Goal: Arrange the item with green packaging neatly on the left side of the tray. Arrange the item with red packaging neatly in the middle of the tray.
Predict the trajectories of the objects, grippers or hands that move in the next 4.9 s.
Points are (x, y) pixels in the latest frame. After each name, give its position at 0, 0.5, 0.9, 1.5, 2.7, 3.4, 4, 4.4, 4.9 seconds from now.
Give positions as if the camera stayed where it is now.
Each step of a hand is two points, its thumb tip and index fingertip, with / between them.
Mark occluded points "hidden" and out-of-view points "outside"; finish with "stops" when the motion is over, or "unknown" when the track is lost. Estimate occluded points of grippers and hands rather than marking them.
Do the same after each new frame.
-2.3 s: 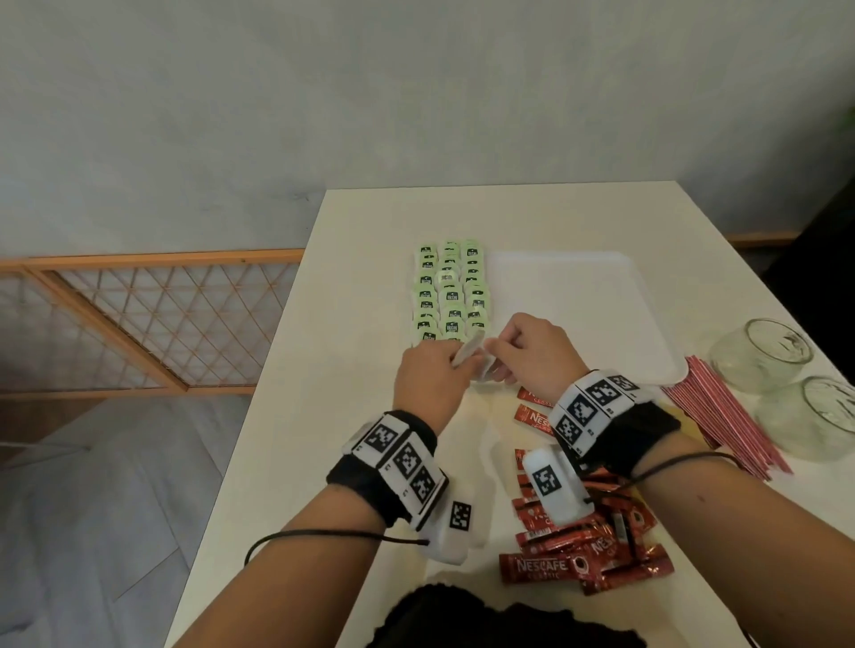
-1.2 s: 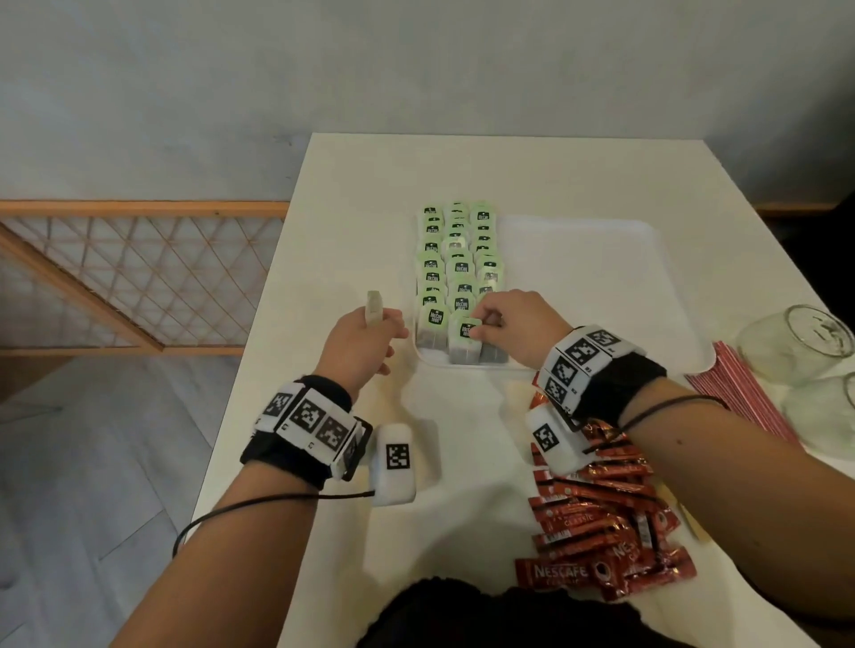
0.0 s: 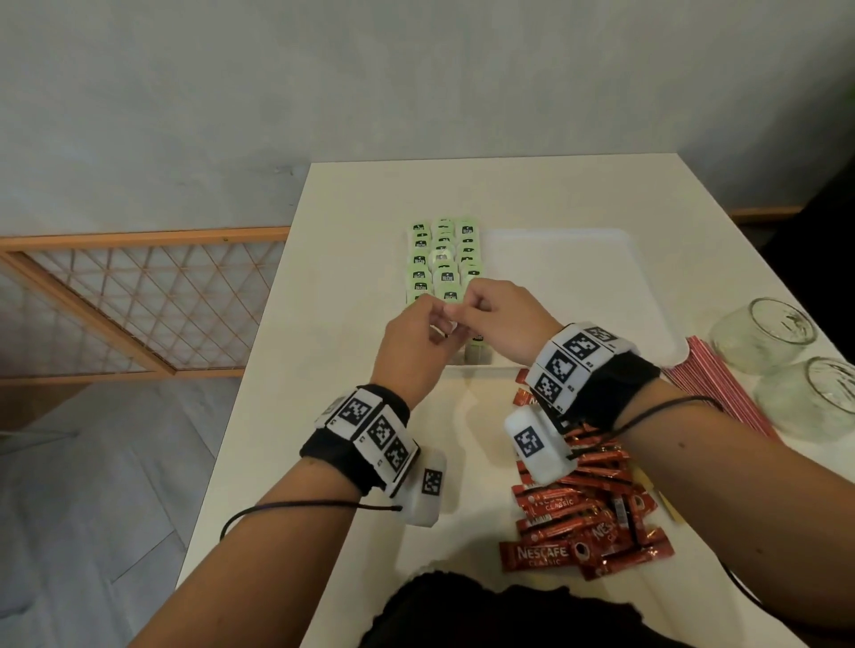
green tea packet: (442, 318) (422, 324) (423, 328) (423, 328) (423, 328) (423, 328) hidden hidden hidden
bunch of red Nescafe sachets: hidden hidden hidden hidden (586, 493) (561, 411) (545, 290) (521, 242) (494, 192)
red Nescafe sachet: hidden hidden hidden hidden hidden (632, 435) (577, 329) (565, 258) (531, 212)
left hand: (469, 325)/(452, 321) (418, 324)/(411, 324) (419, 337)/(405, 310) (460, 352)/(457, 339) (577, 509)/(568, 455) (564, 442)/(551, 434) (573, 318)/(566, 318) (558, 263)/(552, 267) (523, 207)/(522, 211)
right hand: (449, 304)/(466, 320) (496, 314)/(499, 325) (499, 324)/(503, 328) (520, 340)/(527, 332) (608, 542)/(602, 491) (669, 423)/(646, 411) (613, 301)/(603, 307) (565, 237)/(560, 250) (540, 206)/(555, 224)

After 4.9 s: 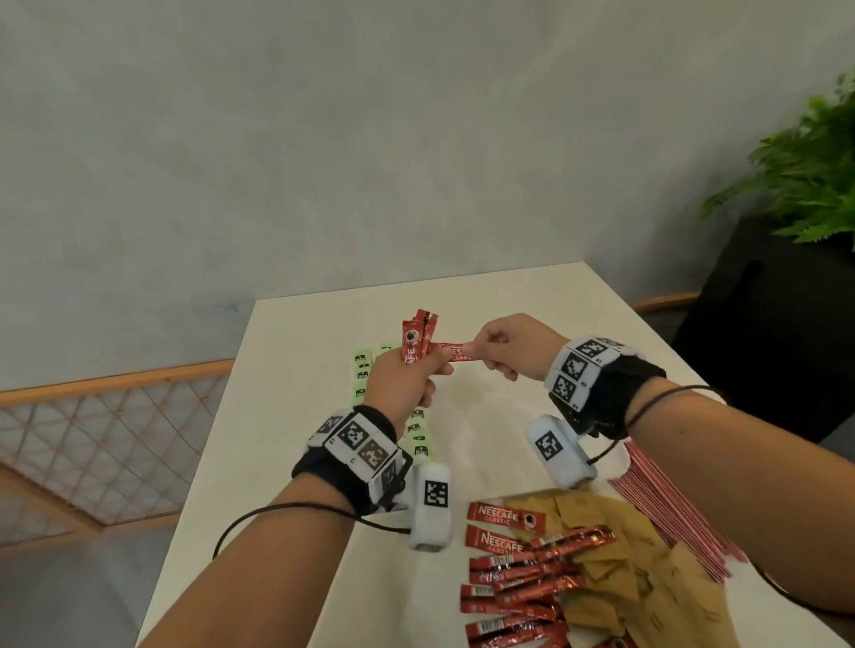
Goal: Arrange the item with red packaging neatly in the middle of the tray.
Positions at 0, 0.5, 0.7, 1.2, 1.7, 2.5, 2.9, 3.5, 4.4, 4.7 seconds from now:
bunch of red Nescafe sachets: (418, 337) (363, 321) (353, 328) (372, 351) (412, 350) (405, 355) (373, 354) (376, 352) (395, 373) (401, 384)
red Nescafe sachet: hidden hidden hidden hidden (437, 369) (442, 371) (461, 376) (447, 366) stops
left hand: (445, 348)/(447, 350) (384, 333)/(385, 337) (373, 335)/(373, 340) (393, 353)/(393, 356) (436, 359)/(437, 363) (426, 369)/(427, 371) (394, 364)/(389, 375) (396, 365)/(391, 371) (416, 379)/(429, 396) (422, 393)/(430, 406)
right hand: (461, 345)/(478, 360) (477, 350)/(477, 353) (476, 359)/(477, 362) (465, 342)/(476, 345) (453, 351)/(451, 360) (462, 366)/(466, 369) (482, 373)/(484, 375) (463, 359)/(476, 361) (466, 375)/(464, 382) (462, 391)/(465, 391)

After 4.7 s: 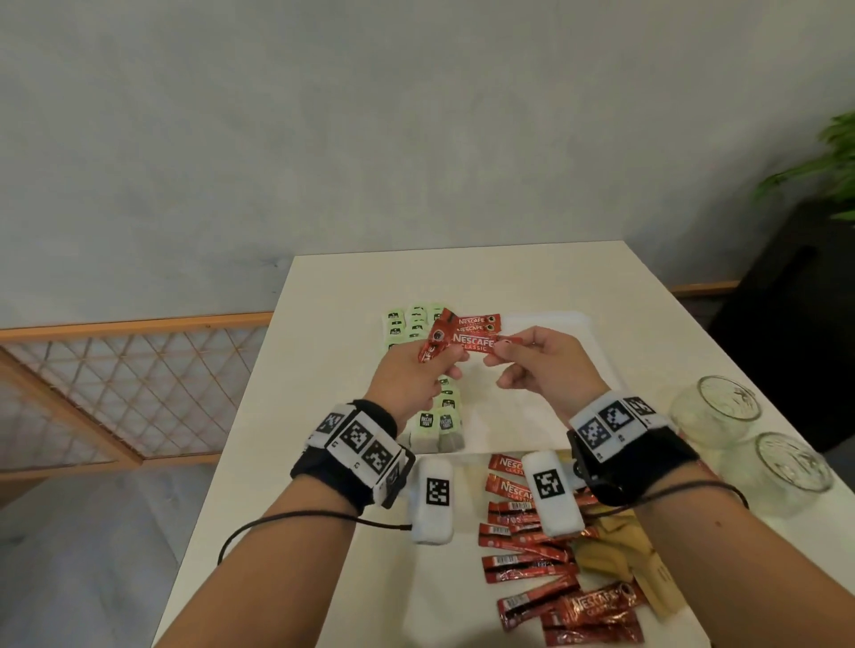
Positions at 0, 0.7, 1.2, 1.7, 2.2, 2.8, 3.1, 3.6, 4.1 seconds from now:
bunch of red Nescafe sachets: (438, 334) (413, 310) (399, 299) (400, 312) (457, 325) hidden hidden hidden hidden
red Nescafe sachet: (476, 342) (473, 315) (479, 344) (479, 337) stops
red Nescafe sachet: hidden hidden hidden hidden (470, 352) (487, 344) (501, 350) (482, 346) (480, 340)
red Nescafe sachet: hidden hidden hidden hidden hidden (448, 331) (431, 319) (416, 320) (439, 320)
left hand: (459, 343)/(464, 358) (435, 313)/(432, 331) (418, 306)/(409, 319) (406, 324)/(422, 334) (478, 330)/(477, 348) (461, 344)/(467, 358) (441, 323)/(432, 345) (404, 312)/(414, 323) (430, 333)/(435, 330)
right hand: (496, 346)/(499, 347) (505, 322)/(500, 323) (502, 341)/(507, 338) (500, 334)/(506, 331) (482, 323)/(481, 335) (518, 337)/(512, 346) (528, 343)/(528, 344) (500, 348)/(517, 339) (498, 329)/(516, 326)

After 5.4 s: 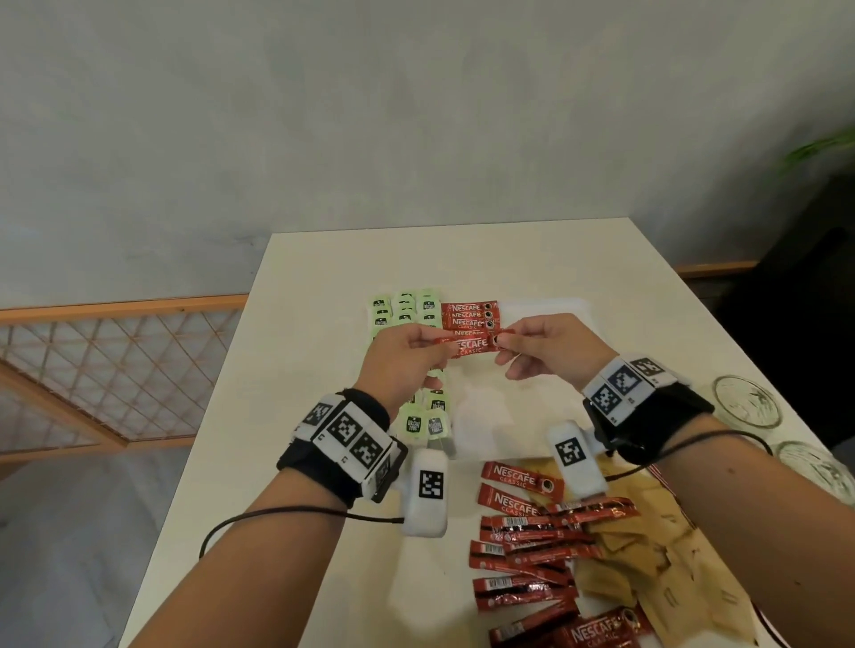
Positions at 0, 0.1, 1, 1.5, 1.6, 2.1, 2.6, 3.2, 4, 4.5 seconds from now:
bunch of red Nescafe sachets: hidden hidden hidden hidden hidden (535, 618) (545, 585) (524, 533) (523, 391) (486, 364)
red Nescafe sachet: hidden hidden hidden hidden hidden hidden hidden (613, 568) (585, 430) (546, 383)
red Nescafe sachet: hidden hidden hidden outside outside outside (584, 637) (593, 629) stops
left hand: (453, 343)/(453, 337) (443, 331)/(448, 331) (418, 307)/(426, 302) (511, 372)/(511, 366) (530, 430)/(526, 417) outside/(510, 537) (523, 602)/(511, 581) (531, 582)/(523, 558) (569, 428)/(557, 427) (517, 382)/(500, 397)
right hand: (498, 339)/(495, 343) (507, 345)/(502, 349) (493, 329)/(508, 327) (551, 394)/(550, 392) (571, 443)/(570, 433) outside/(598, 617) outside/(597, 640) (606, 553)/(598, 557) (601, 428)/(579, 416) (567, 380)/(570, 385)

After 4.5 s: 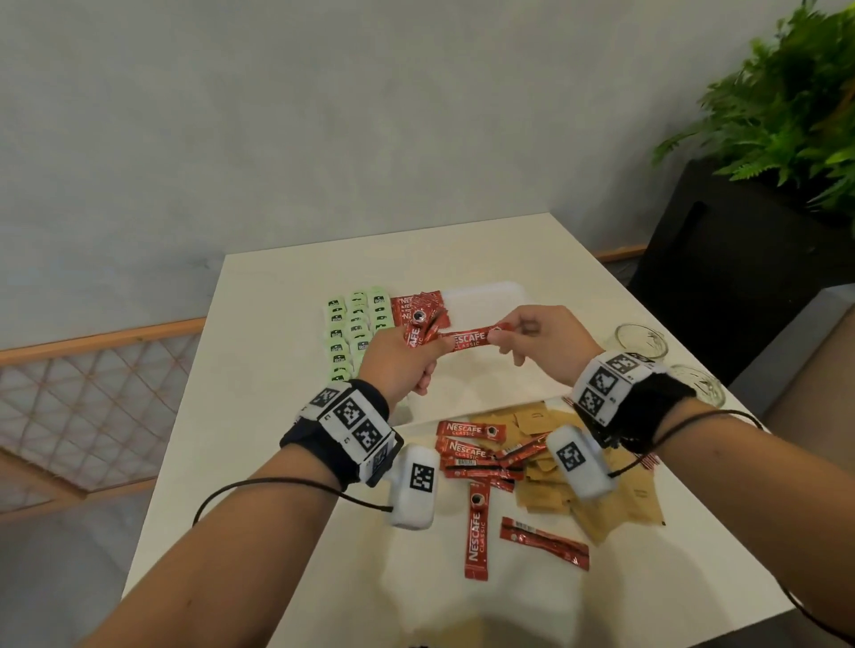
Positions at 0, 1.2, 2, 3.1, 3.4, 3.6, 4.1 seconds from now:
bunch of red Nescafe sachets: (423, 327) (375, 311) hidden (385, 325) (365, 300) (361, 303) (377, 322)
red Nescafe sachet: (474, 338) (425, 325) stops
red Nescafe sachet: hidden hidden (434, 339) (425, 322) (435, 341) (425, 334) (422, 325)
left hand: (451, 339)/(438, 353) (396, 318)/(391, 330) (438, 377)/(435, 383) (414, 318)/(410, 334) (386, 302)/(386, 311) (381, 306)/(382, 316) (393, 324)/(398, 324)
right hand: (491, 333)/(495, 338) (437, 317)/(456, 312) (464, 316)/(461, 326) (453, 324)/(452, 330) (458, 340)/(461, 343) (448, 331)/(462, 325) (447, 304)/(461, 312)

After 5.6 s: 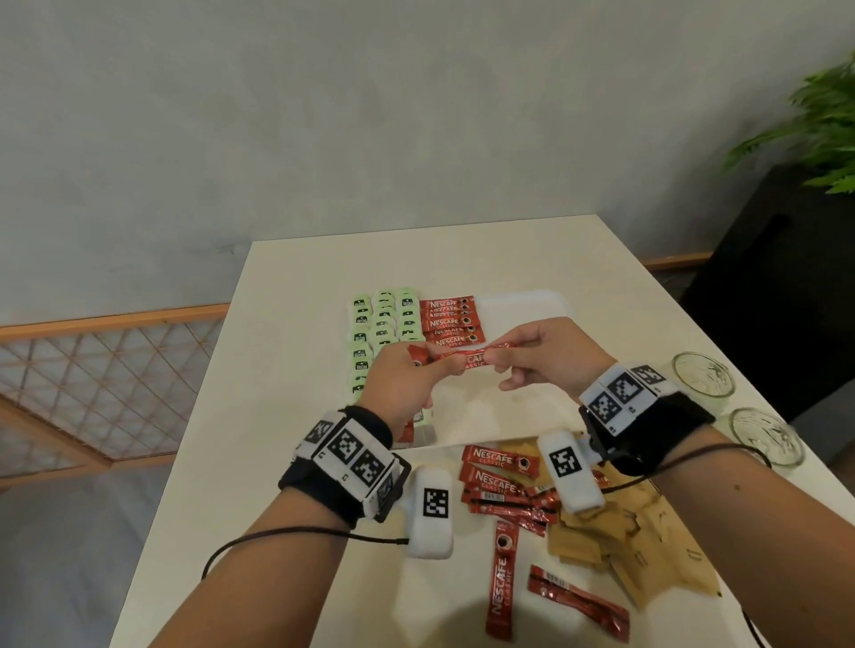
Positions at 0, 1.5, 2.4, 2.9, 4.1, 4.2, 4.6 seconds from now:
red Nescafe sachet: (470, 358) (429, 400) (472, 359) (454, 349) (460, 355) stops
left hand: (463, 352)/(463, 358) (422, 297)/(471, 343) (451, 353)/(449, 354) (443, 337)/(446, 345) (405, 318)/(411, 316) (426, 324)/(430, 324) (524, 547)/(483, 553)
right hand: (488, 357)/(487, 353) (462, 335)/(456, 338) (503, 353)/(505, 362) (465, 347)/(476, 345) (477, 344)/(497, 335) (481, 334)/(500, 326) (543, 478)/(546, 468)

